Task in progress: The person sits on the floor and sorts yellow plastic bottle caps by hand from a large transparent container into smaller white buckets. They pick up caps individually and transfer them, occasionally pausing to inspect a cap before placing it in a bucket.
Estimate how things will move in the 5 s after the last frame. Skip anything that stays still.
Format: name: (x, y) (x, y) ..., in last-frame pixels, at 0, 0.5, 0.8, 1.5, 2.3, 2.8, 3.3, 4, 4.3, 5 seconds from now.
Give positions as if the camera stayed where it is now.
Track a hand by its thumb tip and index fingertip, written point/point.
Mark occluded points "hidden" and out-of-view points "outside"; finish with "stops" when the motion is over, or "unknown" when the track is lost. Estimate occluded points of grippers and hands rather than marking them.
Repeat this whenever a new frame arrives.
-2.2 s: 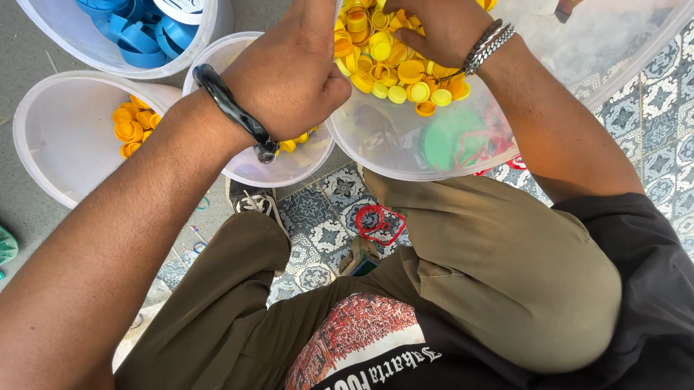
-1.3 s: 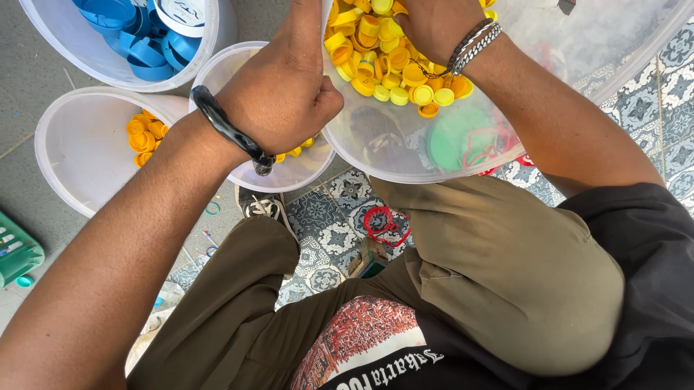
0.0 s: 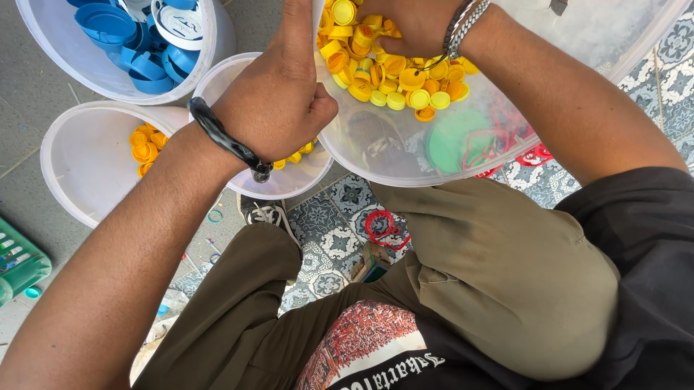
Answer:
handful of yellow bottle caps: hidden (405, 23) (285, 159) hidden hidden hidden hidden hidden hidden hidden
left hand: (317, 93)/outside (314, 89)/outside (313, 86)/(305, 13) (313, 92)/outside (314, 90)/outside (315, 93)/outside (318, 95)/outside (320, 95)/outside (321, 96)/outside (306, 94)/outside
right hand: (378, 41)/(364, 16) (403, 60)/(386, 34) (371, 183)/(335, 149) (464, 49)/(447, 35) (433, 70)/(426, 50) (426, 73)/(428, 58) (440, 28)/(449, 27) (477, 44)/(480, 43) (423, 61)/(425, 56) (437, 17)/(434, 21)

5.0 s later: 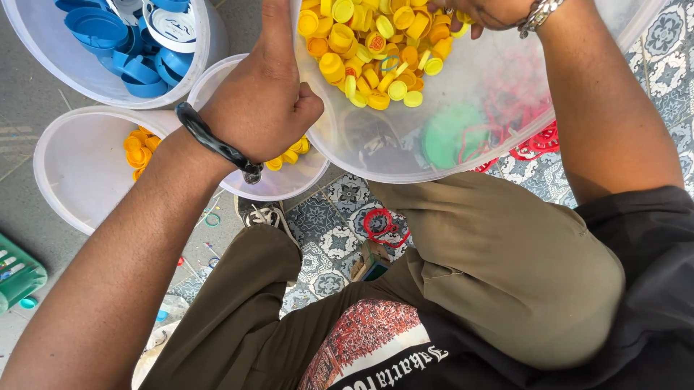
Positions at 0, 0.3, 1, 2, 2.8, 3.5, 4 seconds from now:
handful of yellow bottle caps: (462, 18) (442, 28) (402, 48) (255, 168) hidden hidden hidden
left hand: (303, 93)/outside (304, 92)/outside (308, 93)/outside (312, 86)/(299, 26) (309, 89)/(296, 20) stops
right hand: (433, 15)/(429, 19) (392, 66)/(382, 39) (397, 68)/(384, 43) (316, 198)/(272, 184) unknown

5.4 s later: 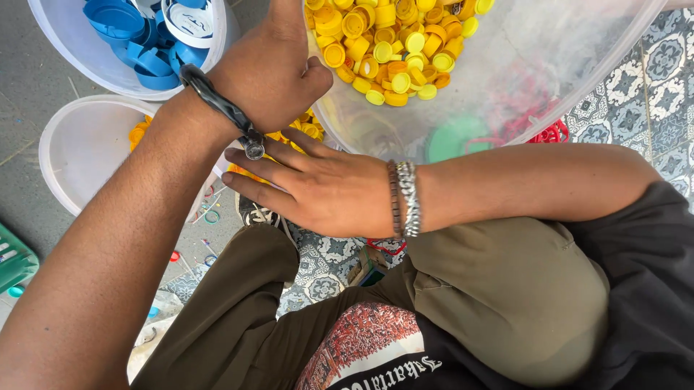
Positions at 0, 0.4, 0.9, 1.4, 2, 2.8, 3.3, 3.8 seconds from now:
handful of yellow bottle caps: hidden hidden hidden (388, 58) (384, 43) (354, 55) (287, 142) hidden
left hand: (317, 65)/outside (322, 73)/outside (326, 76)/outside (327, 77)/outside (327, 74)/outside (322, 75)/outside (315, 68)/outside (322, 81)/outside
right hand: (295, 217)/(252, 180) (370, 78)/(356, 69) (370, 77)/(357, 51) (384, 81)/(365, 74) (377, 71)/(367, 49) (352, 68)/(341, 48) (358, 180)/(322, 129) (385, 3)/(389, 17)

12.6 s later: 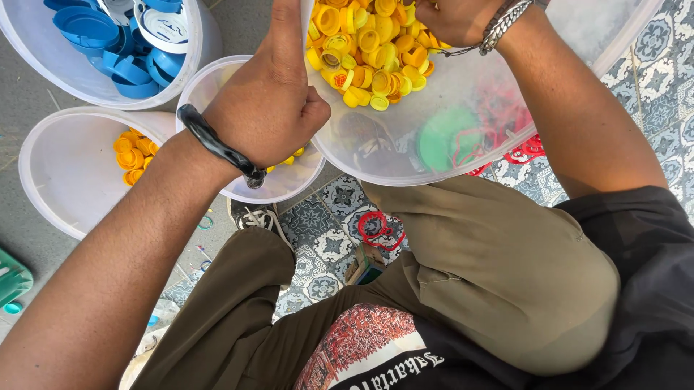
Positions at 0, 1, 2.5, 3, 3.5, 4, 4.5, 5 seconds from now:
large transparent plastic container: (475, 74) hidden (472, 66) (463, 64) (468, 63) (457, 70) (463, 67) (465, 64)
left hand: (309, 94)/outside (311, 92)/(289, 0) (317, 80)/(301, 47) (304, 98)/outside (303, 99)/outside (302, 103)/outside (304, 105)/outside (304, 107)/outside
right hand: (418, 11)/(429, 11) (374, 78)/(358, 79) (494, 4)/(355, 57) unknown

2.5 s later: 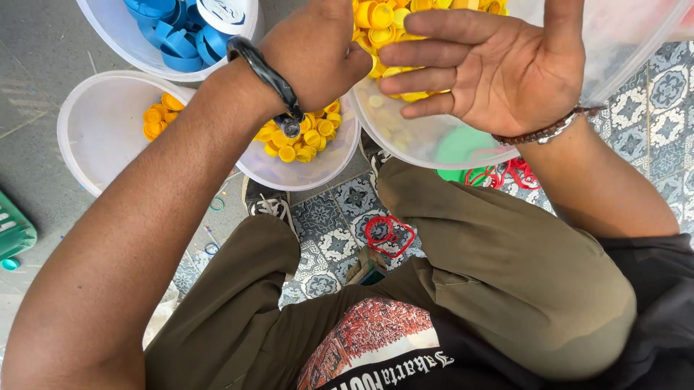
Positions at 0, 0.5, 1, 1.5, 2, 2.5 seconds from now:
left hand: (357, 55)/(346, 21) (343, 70)/outside (340, 72)/outside (339, 75)/outside (340, 78)/outside (340, 80)/outside

